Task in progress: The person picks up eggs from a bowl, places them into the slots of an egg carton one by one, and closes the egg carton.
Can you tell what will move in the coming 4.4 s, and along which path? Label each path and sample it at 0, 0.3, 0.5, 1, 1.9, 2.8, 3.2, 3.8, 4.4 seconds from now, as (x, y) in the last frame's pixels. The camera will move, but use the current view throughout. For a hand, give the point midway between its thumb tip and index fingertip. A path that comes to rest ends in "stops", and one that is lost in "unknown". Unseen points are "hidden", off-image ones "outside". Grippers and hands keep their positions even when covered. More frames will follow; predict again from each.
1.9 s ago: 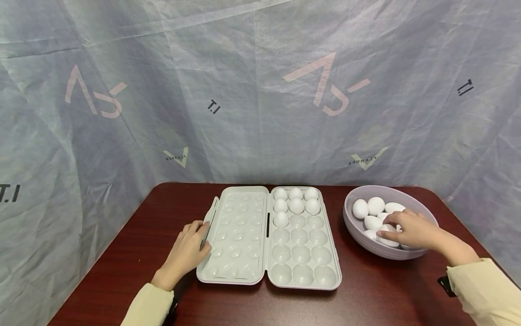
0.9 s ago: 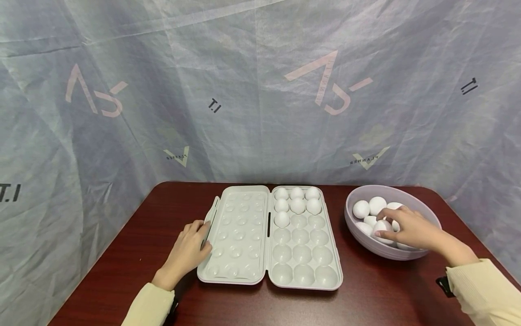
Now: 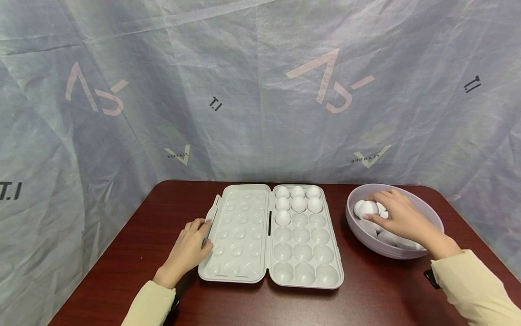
white egg: (369, 210) (354, 206) (344, 206) (319, 210) (301, 216) stops
right hand: (367, 211) (353, 206) (343, 205) (318, 210) (299, 216) (298, 219) (298, 219) (311, 213) (350, 209)

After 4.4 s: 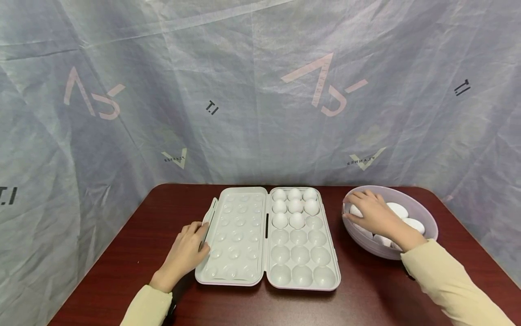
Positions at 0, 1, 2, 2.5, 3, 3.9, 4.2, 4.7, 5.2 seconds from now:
white egg: (405, 239) (405, 239) (403, 238) (403, 237) (399, 228) (363, 205) (346, 204) (324, 210) (315, 217)
right hand: (346, 210) (395, 227) (399, 237) (397, 237) (393, 229) (361, 205) (344, 205) (322, 210) (313, 217)

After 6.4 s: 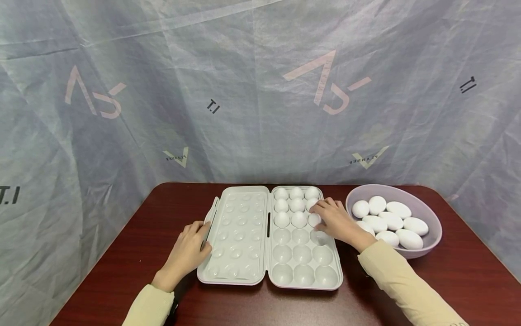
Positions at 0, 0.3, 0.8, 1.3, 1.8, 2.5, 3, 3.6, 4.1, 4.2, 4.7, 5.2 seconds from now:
white egg: (375, 223) (375, 223) (375, 223) (375, 223) (375, 223) (373, 222) (374, 221) (378, 217) (369, 206) (365, 203) (341, 205) (312, 215)
right hand: (313, 222) (315, 215) (343, 208) (367, 215) (373, 223) (371, 224) (373, 222) (377, 217) (369, 207) (365, 205) (340, 205) (311, 216)

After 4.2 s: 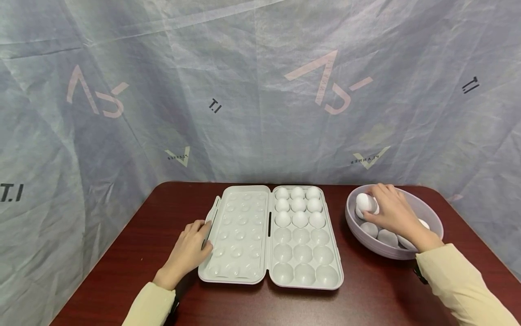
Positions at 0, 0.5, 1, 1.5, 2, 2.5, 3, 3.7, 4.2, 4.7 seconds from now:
white egg: (366, 203) (342, 205) (313, 215) (293, 226) (283, 232) stops
right hand: (366, 205) (341, 205) (312, 216) (292, 227) (283, 233) (281, 236) (281, 236) (301, 220) (336, 208) (361, 214)

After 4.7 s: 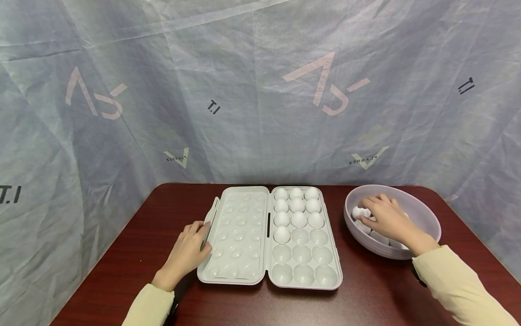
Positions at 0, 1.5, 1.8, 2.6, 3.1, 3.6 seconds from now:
white egg: (363, 226) (363, 225) (363, 225) (362, 214) (357, 205) (339, 208)
right hand: (360, 215) (361, 225) (362, 227) (362, 217) (357, 207) (338, 207)

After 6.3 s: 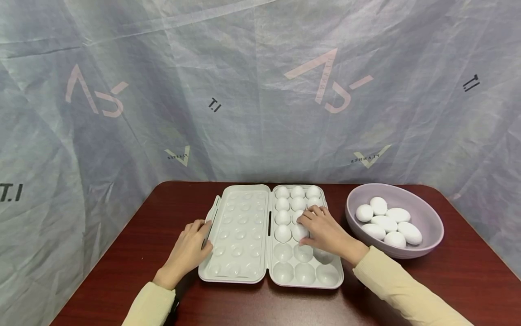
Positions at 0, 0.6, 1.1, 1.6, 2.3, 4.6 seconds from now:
right hand: (300, 235) (302, 230) (331, 209) (360, 206) (366, 209) (366, 208)

